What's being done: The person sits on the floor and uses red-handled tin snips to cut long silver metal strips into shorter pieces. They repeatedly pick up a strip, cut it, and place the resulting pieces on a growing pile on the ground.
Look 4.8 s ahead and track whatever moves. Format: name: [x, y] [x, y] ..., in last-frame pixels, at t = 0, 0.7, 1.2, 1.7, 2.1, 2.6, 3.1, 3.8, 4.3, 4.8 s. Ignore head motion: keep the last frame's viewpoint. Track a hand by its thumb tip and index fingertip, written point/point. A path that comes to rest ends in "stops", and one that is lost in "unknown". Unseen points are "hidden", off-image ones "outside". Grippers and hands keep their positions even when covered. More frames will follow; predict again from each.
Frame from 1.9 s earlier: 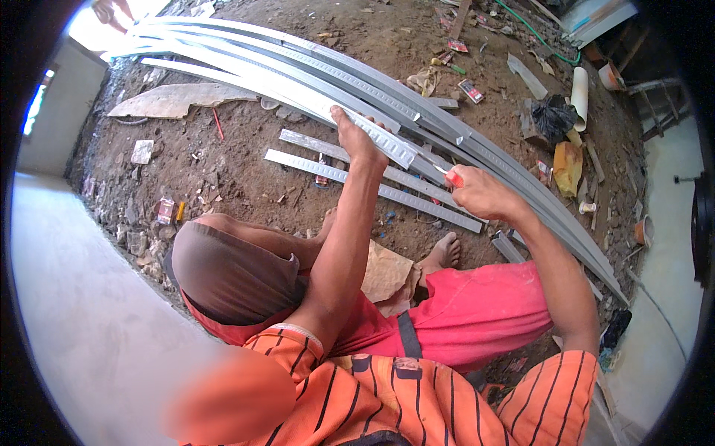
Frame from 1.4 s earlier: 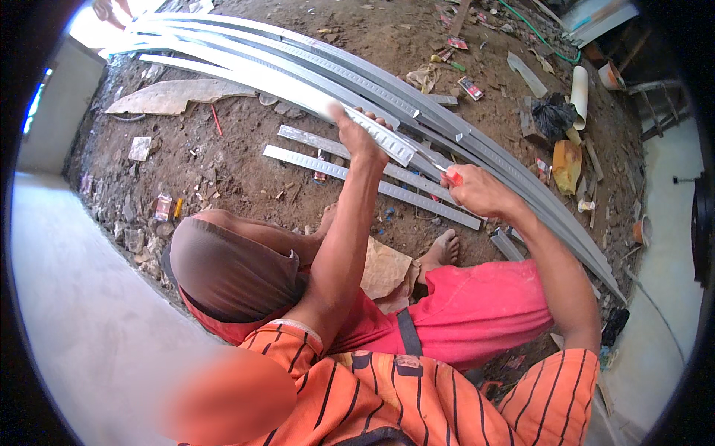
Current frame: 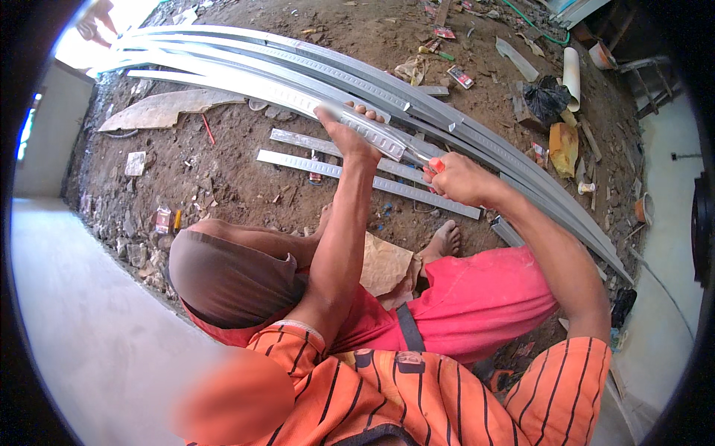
red-handled tin snips: [429, 162] [443, 167] [447, 168] [426, 156] [424, 158] [418, 163] [415, 163] [421, 158] [412, 152] [408, 161]
long silver metal strip: [286, 96] [281, 92] [282, 87] [279, 90] [279, 90] [276, 96] [279, 98] [278, 92] [274, 91] [272, 97]
left hand: [313, 113]/[351, 105] [302, 110]/[348, 93] [290, 111]/[328, 87] [288, 112]/[327, 88] [287, 110]/[325, 91] [290, 112]/[323, 94] [291, 117]/[327, 97] [288, 110]/[322, 89] [284, 108]/[319, 86] [285, 112]/[316, 92]
right hand: [429, 175]/[440, 186] [455, 191]/[453, 184] [463, 198]/[446, 187] [434, 179]/[429, 176] [436, 183]/[422, 178] [424, 188]/[418, 185] [427, 187]/[423, 185] [432, 186]/[415, 178] [428, 181]/[416, 170] [419, 190]/[412, 184]

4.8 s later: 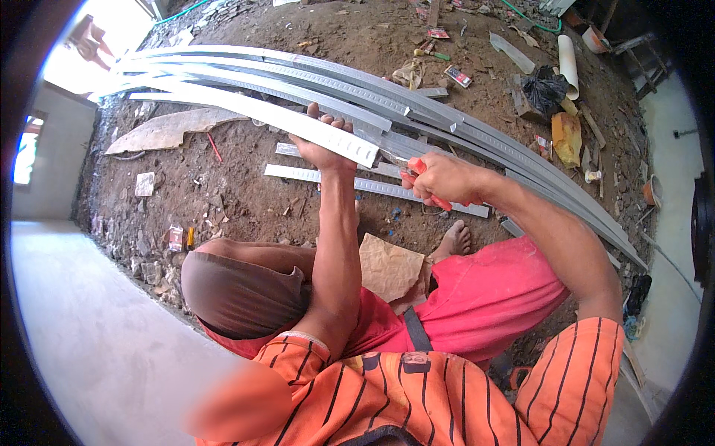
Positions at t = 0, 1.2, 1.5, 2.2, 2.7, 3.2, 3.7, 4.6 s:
left hand: [287, 127]/[316, 105] [291, 129]/[308, 106] [285, 137]/[310, 109] [275, 124]/[305, 103] [273, 124]/[305, 106] [274, 125]/[309, 112] [271, 129]/[304, 113] [273, 134]/[304, 118]

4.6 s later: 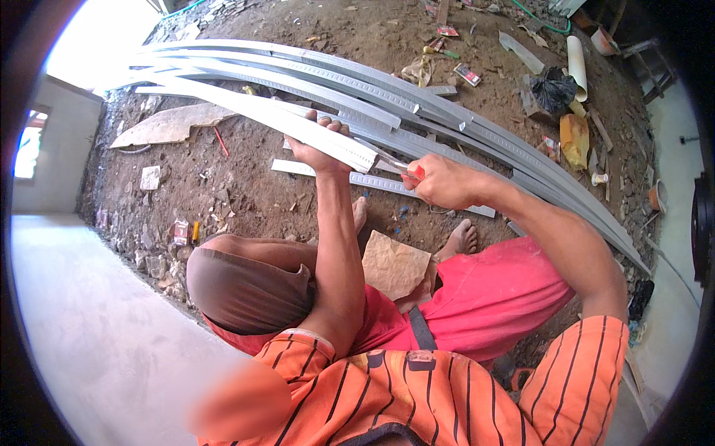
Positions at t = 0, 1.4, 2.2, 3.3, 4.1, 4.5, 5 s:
red-handled tin snips: [409, 171] [413, 171] [406, 174] [406, 176] [426, 144] [416, 141] [393, 91]
long silver metal strip: [271, 116] [276, 115] [275, 117] [280, 119] [228, 122] [214, 131] [151, 117]
left hand: [282, 129]/[313, 114] [287, 130]/[318, 116] [287, 130]/[316, 116] [292, 134]/[320, 119] [221, 143]/[234, 108] [221, 136]/[222, 123] [181, 145]/[192, 89]
right hand: [426, 192]/[425, 189] [430, 192]/[422, 184] [411, 193]/[413, 199] [418, 197]/[416, 199] [439, 173]/[426, 158] [430, 161]/[416, 136] [406, 101]/[386, 81]

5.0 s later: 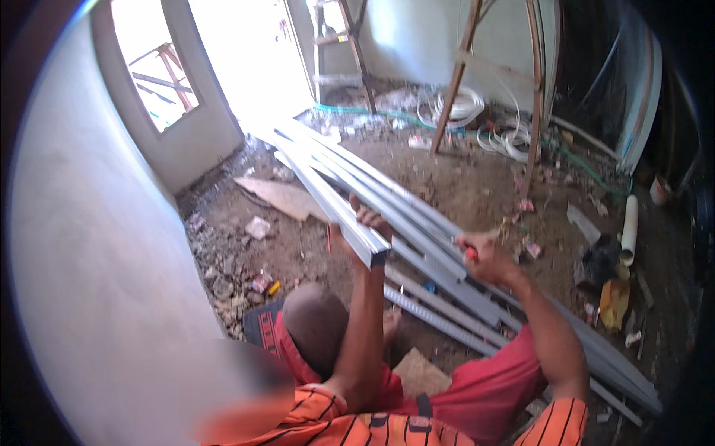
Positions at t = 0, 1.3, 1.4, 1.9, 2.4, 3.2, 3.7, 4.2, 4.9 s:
red-handled tin snips: [465, 248] [401, 256] [406, 253] [421, 217] [413, 253] [393, 269] [467, 297] [458, 293] [453, 294]
long silver metal strip: [324, 195] [358, 217] [358, 222] [346, 203] [364, 220] [362, 222] [380, 225] [384, 231] [386, 233]
left hand: [332, 223]/[355, 196] [383, 221]/[389, 224] [385, 224]/[392, 229] [365, 227]/[387, 222] [385, 228]/[391, 227] [390, 231]/[398, 233] [406, 236]/[414, 236] [417, 242]/[423, 243] [417, 245]/[423, 247]
right hand: [470, 255]/[462, 240] [413, 259]/[405, 242] [413, 261]/[406, 245] [429, 246]/[427, 212] [423, 260]/[416, 237] [415, 266]/[401, 254] [473, 313]/[472, 304] [461, 312]/[465, 307] [453, 312]/[459, 316]

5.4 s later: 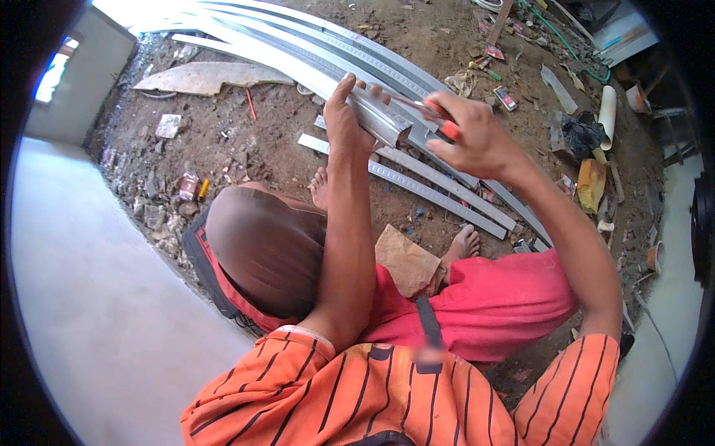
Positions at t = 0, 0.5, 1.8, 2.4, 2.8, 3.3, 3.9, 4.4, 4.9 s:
red-handled tin snips: [430, 114] [362, 119] [353, 39] [337, 22] [345, 26] [343, 34] [330, 57] [327, 65] [328, 73]
long silver metal strip: [311, 76] [285, 78] [192, 54] [191, 27] [193, 26] [195, 26] [210, 46] stops
left hand: [348, 76]/[357, 78] [333, 84]/[340, 88] [185, 48]/[225, 38] [191, 25]/[232, 15] [200, 12]/[242, 12] [214, 11]/[250, 10] [253, 59]/[268, 56] [255, 61]/[266, 59] [256, 64]/[268, 60]
right hand: [436, 141]/[433, 112] [389, 138]/[369, 107] [370, 12]/outside outside [362, 1]/outside [351, 16]/outside [360, 52]/[332, 24] [359, 59]/[327, 35] [348, 70]/[330, 51]

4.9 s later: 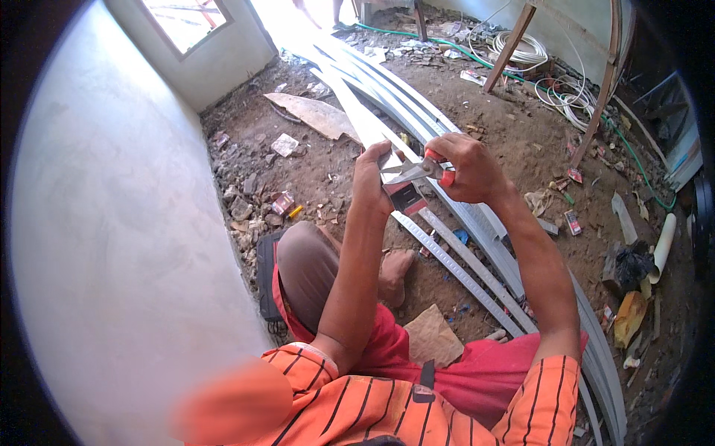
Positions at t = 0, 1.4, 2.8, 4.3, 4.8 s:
red-handled tin snips: [428, 167] [422, 182] [434, 173] [454, 162] [417, 190]
long silver metal strip: [356, 115] [355, 120] [357, 127] [359, 130] [345, 130]
left hand: [381, 140]/[390, 141] [378, 144]/[385, 144] [388, 155]/[393, 153] [378, 158]/[386, 157] [349, 146]/[367, 141]
right hand: [442, 169]/[433, 152] [441, 188]/[423, 168] [456, 177]/[443, 156] [464, 173]/[459, 155] [430, 200]/[424, 176]

